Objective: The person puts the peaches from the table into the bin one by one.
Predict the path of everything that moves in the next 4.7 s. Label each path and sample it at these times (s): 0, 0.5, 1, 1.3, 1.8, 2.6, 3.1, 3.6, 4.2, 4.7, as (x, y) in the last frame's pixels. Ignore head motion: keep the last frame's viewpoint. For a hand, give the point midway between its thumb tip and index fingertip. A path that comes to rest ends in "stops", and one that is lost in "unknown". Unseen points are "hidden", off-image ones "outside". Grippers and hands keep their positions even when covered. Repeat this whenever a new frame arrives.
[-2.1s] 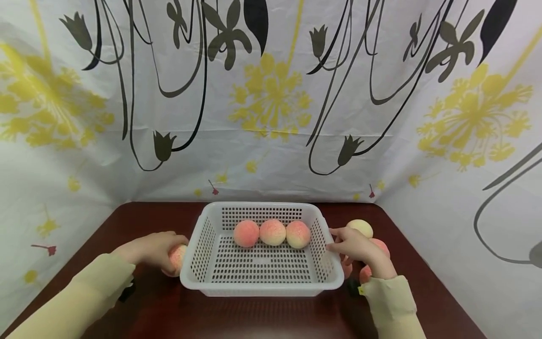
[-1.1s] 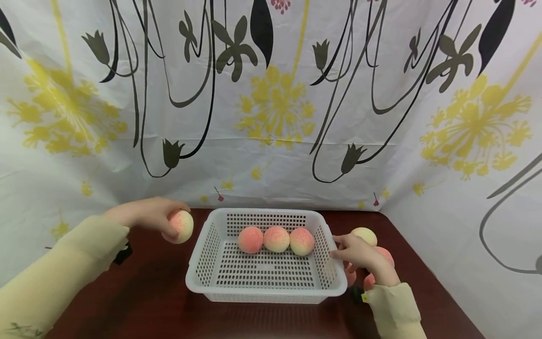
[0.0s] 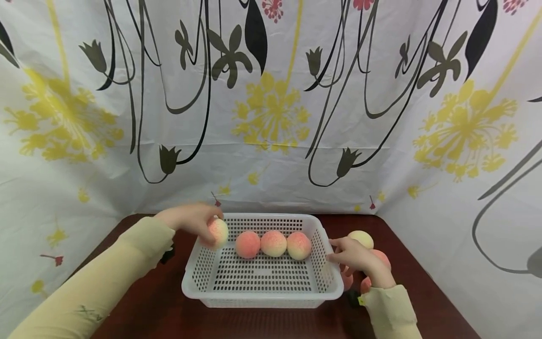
pink and yellow peach: (214, 233) (223, 246) (222, 250) (223, 250) (225, 253) stops
left hand: (222, 232) (233, 245) (231, 251) (230, 252) (232, 255) (234, 247) (206, 233) (205, 238) stops
right hand: (329, 251) (329, 251) (330, 250) (330, 250) (330, 249) (330, 250) (329, 250) (327, 253) (349, 230) (359, 231)

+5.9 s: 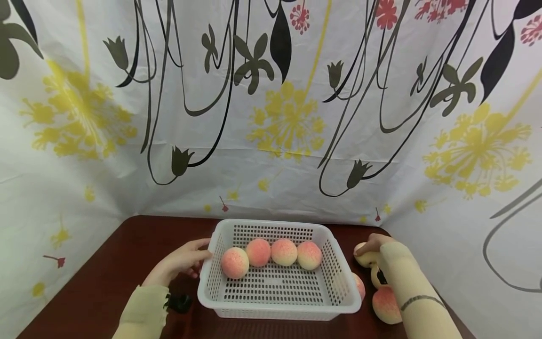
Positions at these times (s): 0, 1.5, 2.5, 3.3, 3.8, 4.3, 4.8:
pink and yellow peach: (368, 254) (384, 233) (362, 225) (349, 225) (337, 225) (317, 233) (301, 244)
right hand: (369, 247) (383, 233) (360, 223) (347, 222) (335, 222) (315, 231) (300, 244)

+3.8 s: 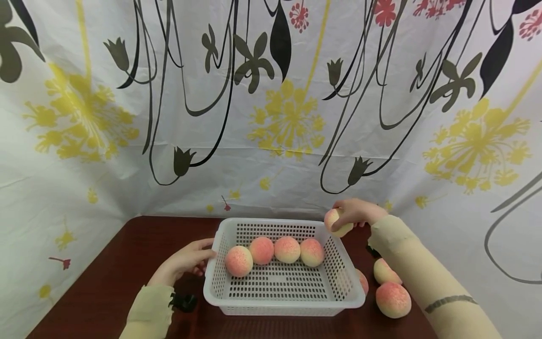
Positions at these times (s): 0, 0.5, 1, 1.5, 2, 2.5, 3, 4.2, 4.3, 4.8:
pink and yellow peach: (339, 222) (319, 230) (303, 241) (287, 255) (272, 266) (263, 276) (252, 288) (239, 288) (240, 287) (247, 287)
right hand: (337, 219) (318, 229) (303, 242) (287, 256) (275, 268) (267, 278) (258, 277) (245, 285) stops

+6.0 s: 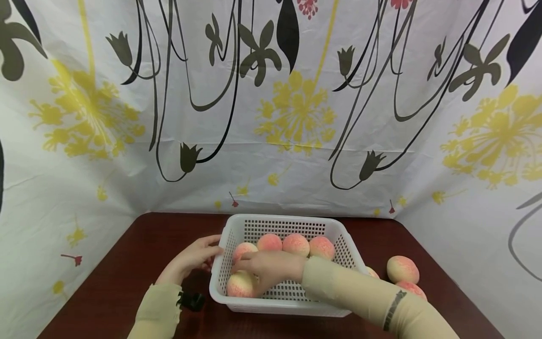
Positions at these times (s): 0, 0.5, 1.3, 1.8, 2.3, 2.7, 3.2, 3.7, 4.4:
pink and yellow peach: (402, 270) (402, 270) (402, 270) (405, 271) (406, 271) (411, 263) (414, 247) (399, 237) (383, 237)
right hand: (246, 285) (280, 245) (397, 256) (399, 268) (400, 270) (405, 261) (407, 243) (391, 232) (375, 235)

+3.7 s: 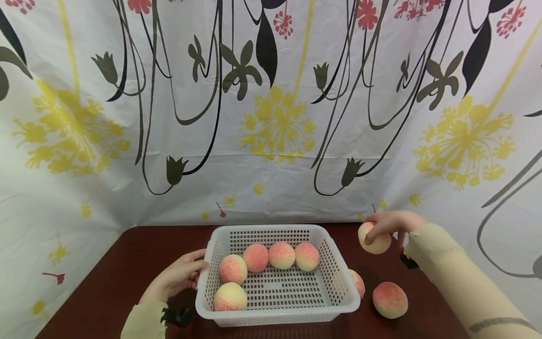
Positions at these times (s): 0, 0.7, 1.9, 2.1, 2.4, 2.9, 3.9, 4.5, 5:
pink and yellow peach: (374, 236) (359, 237) (339, 235) (336, 235) (329, 235) (318, 241) (296, 254) (283, 258) (272, 266)
right hand: (370, 233) (354, 236) (336, 234) (332, 233) (325, 233) (315, 239) (292, 252) (280, 260) (268, 268)

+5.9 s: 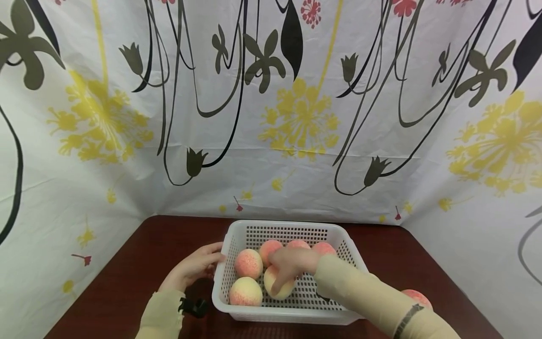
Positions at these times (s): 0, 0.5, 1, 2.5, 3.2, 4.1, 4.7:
right hand: (277, 284) (272, 285) (269, 283) (326, 248) (392, 282) (404, 306) (405, 308)

